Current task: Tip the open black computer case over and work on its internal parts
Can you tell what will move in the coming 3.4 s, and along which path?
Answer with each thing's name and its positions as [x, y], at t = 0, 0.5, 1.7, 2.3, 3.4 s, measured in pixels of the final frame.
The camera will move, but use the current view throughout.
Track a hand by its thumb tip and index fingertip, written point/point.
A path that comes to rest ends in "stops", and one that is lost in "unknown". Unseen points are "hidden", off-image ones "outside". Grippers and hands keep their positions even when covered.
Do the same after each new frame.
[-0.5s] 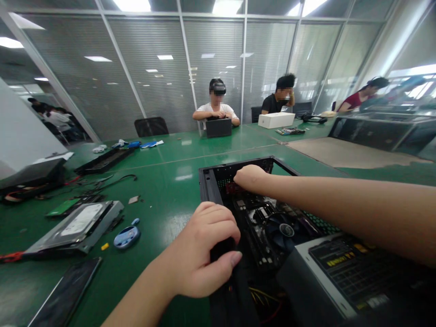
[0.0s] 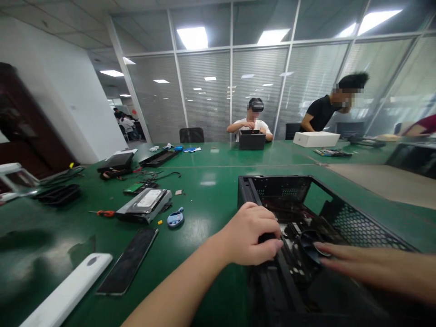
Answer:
open black computer case with dark fan: [313, 250] [266, 207] [231, 151] stops
open black computer case with turquoise fan: [252, 140] [252, 140] [252, 140] [296, 162] [315, 245]
left hand: [282, 246]/[280, 247] [229, 187]/[231, 177] [227, 210]/[224, 211] [230, 214]/[228, 216] [266, 220]/[260, 234]

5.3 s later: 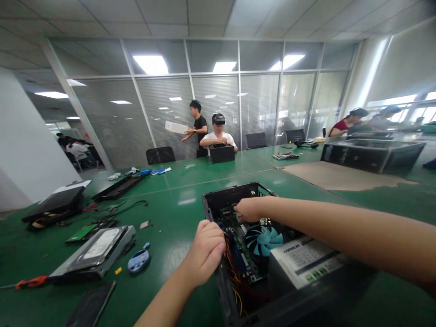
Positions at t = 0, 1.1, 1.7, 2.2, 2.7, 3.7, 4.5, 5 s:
open black computer case with dark fan: [221, 153] [221, 153] [262, 174] [269, 191] [266, 257] [282, 257] [285, 259] [264, 252]
open black computer case with turquoise fan: [272, 254] [215, 156] stops
left hand: [223, 243]/[222, 259] [220, 247]/[214, 247] [213, 242]/[208, 244] [212, 221]/[209, 230] [254, 289]/[238, 288] [266, 289]/[242, 294] [264, 288]/[241, 294] [266, 312]/[241, 302]
right hand: [240, 224]/[236, 214] [200, 217]/[193, 208] [258, 180]/[261, 167] [261, 205]/[265, 194] [253, 276]/[246, 269] [251, 229]/[244, 219] [245, 209]/[243, 210] unknown

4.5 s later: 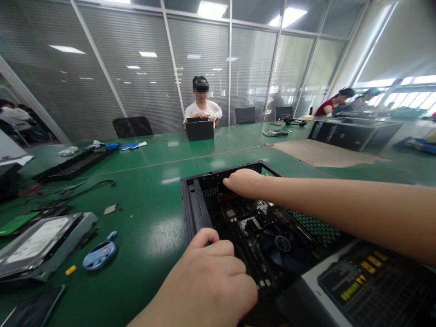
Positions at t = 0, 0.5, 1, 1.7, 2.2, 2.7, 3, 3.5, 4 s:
open black computer case with dark fan: [286, 250] [261, 242] [225, 211] [168, 148] stops
open black computer case with turquoise fan: [200, 129] [200, 129] [200, 129] [200, 129] [200, 129] [200, 129] [200, 129] [200, 129] [265, 170]
left hand: [269, 305]/[234, 311] outside [187, 247]/[180, 224] [203, 238]/[191, 238] [183, 234]/[176, 234] [177, 232]/[179, 231] [176, 229]/[178, 232] [175, 229]/[179, 227] [176, 230]/[180, 226]

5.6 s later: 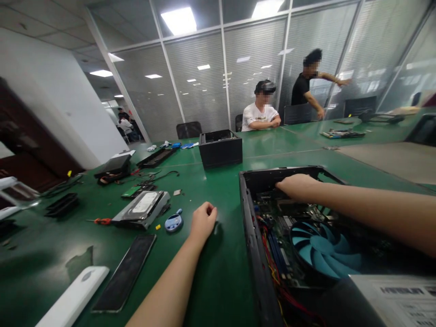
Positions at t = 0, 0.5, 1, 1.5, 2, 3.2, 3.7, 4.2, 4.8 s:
open black computer case with turquoise fan: [320, 250] [334, 257] [326, 250] [330, 247] hidden [234, 142] stops
left hand: [215, 209]/[214, 214] [223, 213]/[222, 216] [225, 212]/[223, 216] [223, 213]/[222, 218] [208, 201]/[211, 208] [189, 211]/[185, 209] [179, 221]/[172, 210] [180, 220]/[179, 211] [180, 219]/[181, 211]
right hand: [288, 192]/[281, 192] [293, 184]/[288, 182] [289, 192]/[287, 190] [305, 219]/[293, 198] unknown

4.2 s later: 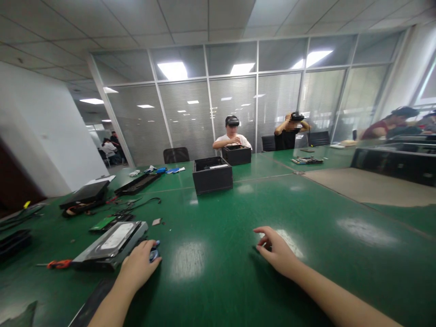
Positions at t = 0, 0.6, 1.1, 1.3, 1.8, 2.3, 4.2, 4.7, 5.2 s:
open black computer case with dark fan: [236, 154] [236, 154] [275, 173] [275, 172] [272, 201] hidden hidden [229, 215] [194, 181]
small round blue gadget: [153, 255] [155, 254] [155, 254] [157, 251] [156, 245] [156, 249] [155, 250] [156, 252] [161, 255]
left hand: [158, 255]/[157, 245] [158, 254]/[160, 243] [164, 248]/[162, 245] [167, 246]/[163, 244] [169, 241]/[160, 241] [166, 242]/[160, 247] [160, 250]/[163, 247] [160, 250]/[161, 246] [163, 256]/[165, 249]
right hand: [260, 247]/[255, 233] [274, 210]/[274, 194] [267, 178]/[271, 166] [263, 178]/[269, 168] [263, 229]/[270, 210] unknown

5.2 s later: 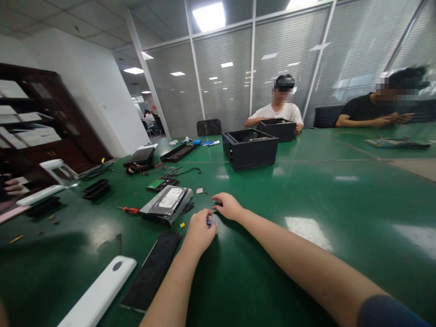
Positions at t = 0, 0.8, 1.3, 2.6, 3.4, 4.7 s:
open black computer case with turquoise fan: [277, 130] [277, 130] [277, 130] [277, 130] [277, 130] [331, 270]
left hand: [212, 223]/[213, 216] [208, 216]/[212, 215] [199, 209]/[209, 213] [200, 209]/[210, 212] [211, 215]/[212, 216] [220, 214]/[210, 202]
right hand: [214, 208]/[211, 199] [216, 216]/[210, 208] [213, 217]/[207, 216] [215, 219]/[200, 214] [281, 195]/[276, 172] unknown

